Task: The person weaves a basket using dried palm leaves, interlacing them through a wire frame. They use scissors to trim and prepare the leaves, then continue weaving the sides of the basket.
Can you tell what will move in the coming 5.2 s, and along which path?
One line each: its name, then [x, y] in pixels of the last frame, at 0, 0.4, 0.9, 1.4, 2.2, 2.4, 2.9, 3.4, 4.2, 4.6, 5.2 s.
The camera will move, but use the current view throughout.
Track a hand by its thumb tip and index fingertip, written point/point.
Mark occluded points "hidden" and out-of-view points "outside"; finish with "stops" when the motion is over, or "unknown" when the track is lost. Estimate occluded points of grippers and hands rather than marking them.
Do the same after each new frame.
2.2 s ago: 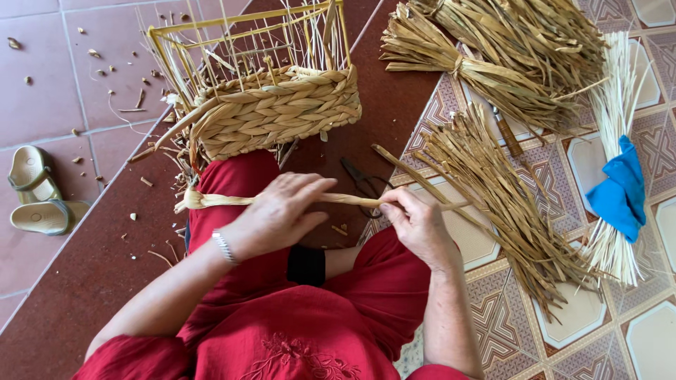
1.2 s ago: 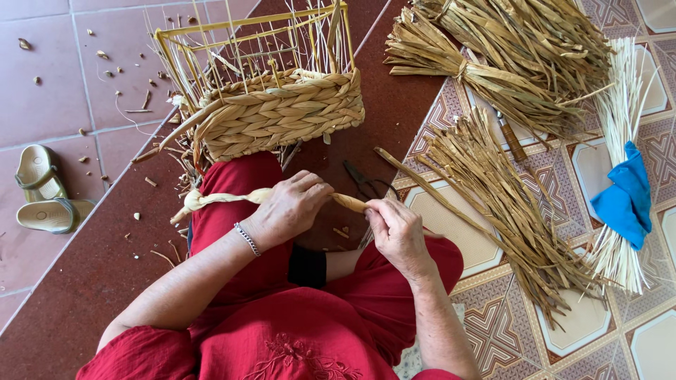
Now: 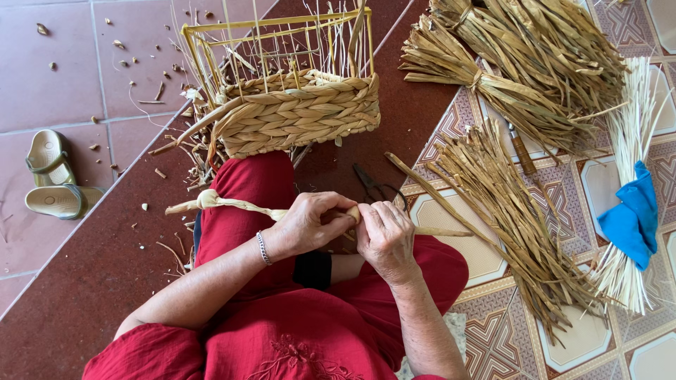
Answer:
dried palm leaf strip: [349, 214] [348, 205] [338, 210] [376, 234] [411, 261] [409, 260] [413, 256] [417, 215] [421, 218] [427, 224] [427, 229]
left hand: [352, 221]/[354, 207] [348, 204]/[350, 196] [334, 220]/[329, 211] [358, 247]/[339, 249] [362, 287]/[355, 296] [350, 293]/[345, 296] [325, 290]/[323, 287] [356, 236]/[359, 233] [396, 244]/[378, 250] [395, 250]/[384, 266] [361, 272]/[357, 284]
right hand: [362, 210]/[361, 206] [362, 207]/[360, 198] [398, 206]/[382, 208] [468, 201]/[459, 200] [490, 231]/[486, 231] [486, 229]/[482, 229] [491, 227]/[487, 226] [449, 202]/[439, 197] [447, 198]/[441, 200] [447, 202]/[441, 204] [456, 208]/[448, 208]

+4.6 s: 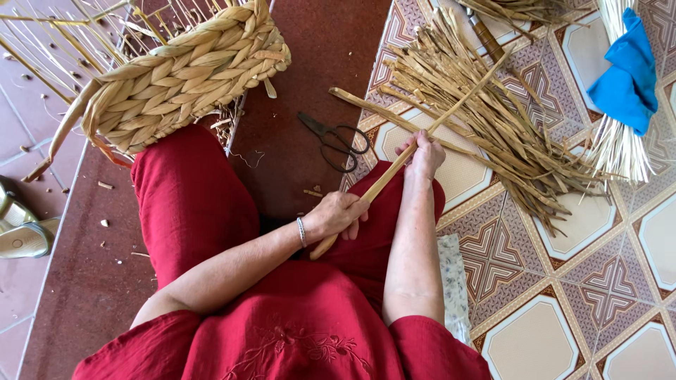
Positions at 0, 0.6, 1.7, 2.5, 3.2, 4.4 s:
dried palm leaf strip: [401, 160] [402, 166] [409, 139] [352, 206] [378, 198] [378, 146]
left hand: [367, 200]/[361, 219] [334, 233]/[335, 246] [397, 148]/[397, 154] [404, 154]/[400, 164] [369, 204]/[361, 221] [377, 150]/[379, 164]
right hand: [423, 129]/[417, 133] [435, 132]/[427, 135] [433, 125]/[423, 121] [438, 125]/[424, 121] [451, 134]/[445, 134] [421, 128]/[407, 128]

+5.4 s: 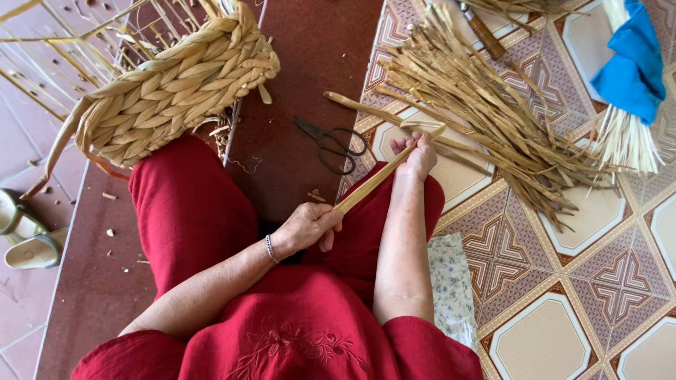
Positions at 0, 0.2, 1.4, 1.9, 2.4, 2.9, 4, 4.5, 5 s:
dried palm leaf strip: [364, 190] [363, 192] [65, 196] outside [72, 230] [74, 206] [90, 199] [99, 235] [113, 246]
left hand: [341, 213]/[338, 231] [336, 217]/[338, 226] outside outside [70, 160]/[60, 158] [135, 143]/[123, 138] [93, 146]/[78, 136] [60, 150]/[43, 119] [38, 172]/[70, 176]
right hand: [430, 134]/[415, 135] [432, 132]/[420, 133] [378, 143]/[374, 154] [200, 127]/[196, 119] [122, 129]/[124, 122] [129, 144]/[131, 142] [108, 129]/[96, 115] [99, 145]/[121, 136] [92, 140]/[105, 134]

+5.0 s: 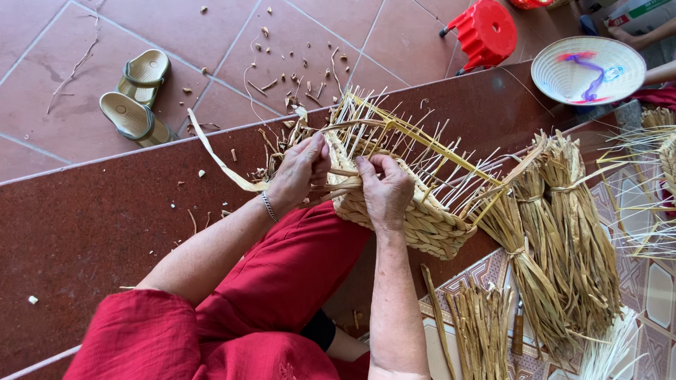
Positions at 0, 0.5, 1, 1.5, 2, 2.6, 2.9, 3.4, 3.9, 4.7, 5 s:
woven basket with wire frame: [407, 185] [407, 185] [407, 185] [407, 185] [407, 185] [430, 164] [452, 212] [441, 216] [449, 217] [448, 217] [455, 220]
dried palm leaf strip: [248, 186] [218, 200] [278, 143] [276, 99] [348, 138] [396, 140] [396, 140] [396, 140] [399, 163] [411, 167] [390, 175]
left hand: [319, 135]/[324, 153] [336, 197]/[333, 188] [330, 169]/[336, 159] [345, 164]/[346, 159] [344, 150]/[346, 124] [319, 122]/[305, 102] [358, 165]/[342, 124] [381, 174]/[372, 167] [476, 295]/[485, 289] [502, 288]/[500, 288] [490, 297]/[493, 312]
right hand: [361, 158]/[366, 162] [358, 158]/[364, 157] [355, 175]/[359, 163] [352, 178]/[361, 160] [363, 167]/[366, 164] [555, 230]/[556, 213] [533, 306]/[544, 292] [500, 304]/[515, 296] [506, 308]/[510, 306] [500, 311]/[502, 307] [491, 298]/[494, 298]

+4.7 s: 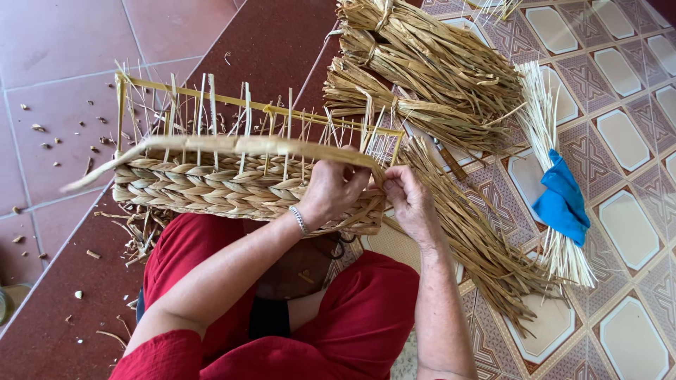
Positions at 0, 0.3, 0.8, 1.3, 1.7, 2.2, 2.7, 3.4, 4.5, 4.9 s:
dried palm leaf strip: [227, 144] [215, 168] [216, 185] [217, 199] [215, 178] [213, 181] [215, 191] [270, 236] stops
dried palm leaf strip: hidden hidden hidden hidden hidden hidden hidden hidden [436, 270] [432, 242]
left hand: [362, 170]/[365, 168] [343, 192]/[362, 198] [326, 191]/[319, 181] [322, 205]/[321, 200] [342, 232]/[338, 196] [326, 178]/[336, 170] [368, 176]/[358, 173] [327, 187]/[330, 181] [333, 177]/[330, 173] [329, 179]/[325, 175]
right hand: [384, 184]/[381, 180] [372, 180]/[374, 177] [368, 179]/[373, 182] [376, 174]/[379, 179] [372, 169]/[392, 159] [365, 194]/[363, 184] [375, 189]/[374, 182] [360, 185]/[362, 180] [376, 226]/[376, 220] [424, 243]/[430, 243]

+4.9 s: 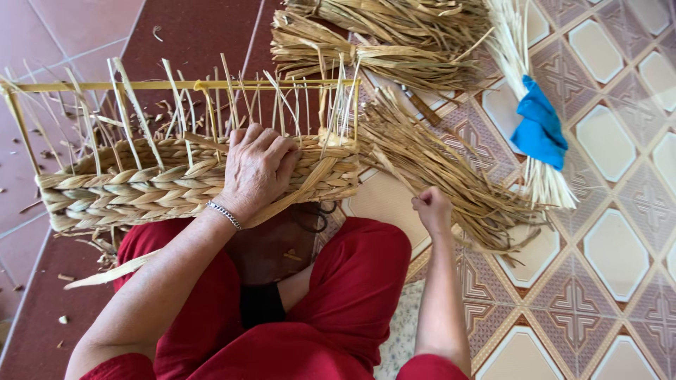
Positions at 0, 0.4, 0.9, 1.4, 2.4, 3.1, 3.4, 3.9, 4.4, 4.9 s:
woven basket with wire frame: [195, 160] [209, 155] stops
dried palm leaf strip: [248, 222] [204, 241] stops
dried palm leaf strip: [423, 197] [422, 222] [369, 242] [384, 258] [384, 254] [367, 246] [360, 248] [319, 265] [318, 271] [311, 257]
left hand: [297, 153]/[291, 150] [331, 184]/[317, 166] [312, 189]/[315, 183] [297, 192]/[295, 194] [281, 196]/[276, 194] [299, 203]/[306, 204] [293, 203]/[302, 208] [281, 196]/[295, 208] [261, 185]/[290, 194] [173, 164]/[203, 174]
right hand: [414, 199]/[420, 199] [423, 225]/[422, 219] [349, 231]/[350, 215] [336, 205]/[327, 219] [314, 223]/[309, 217] [314, 210]/[309, 222] [307, 212]/[303, 226] [303, 219]/[300, 235] [298, 217]/[290, 229] [269, 245]/[277, 243]

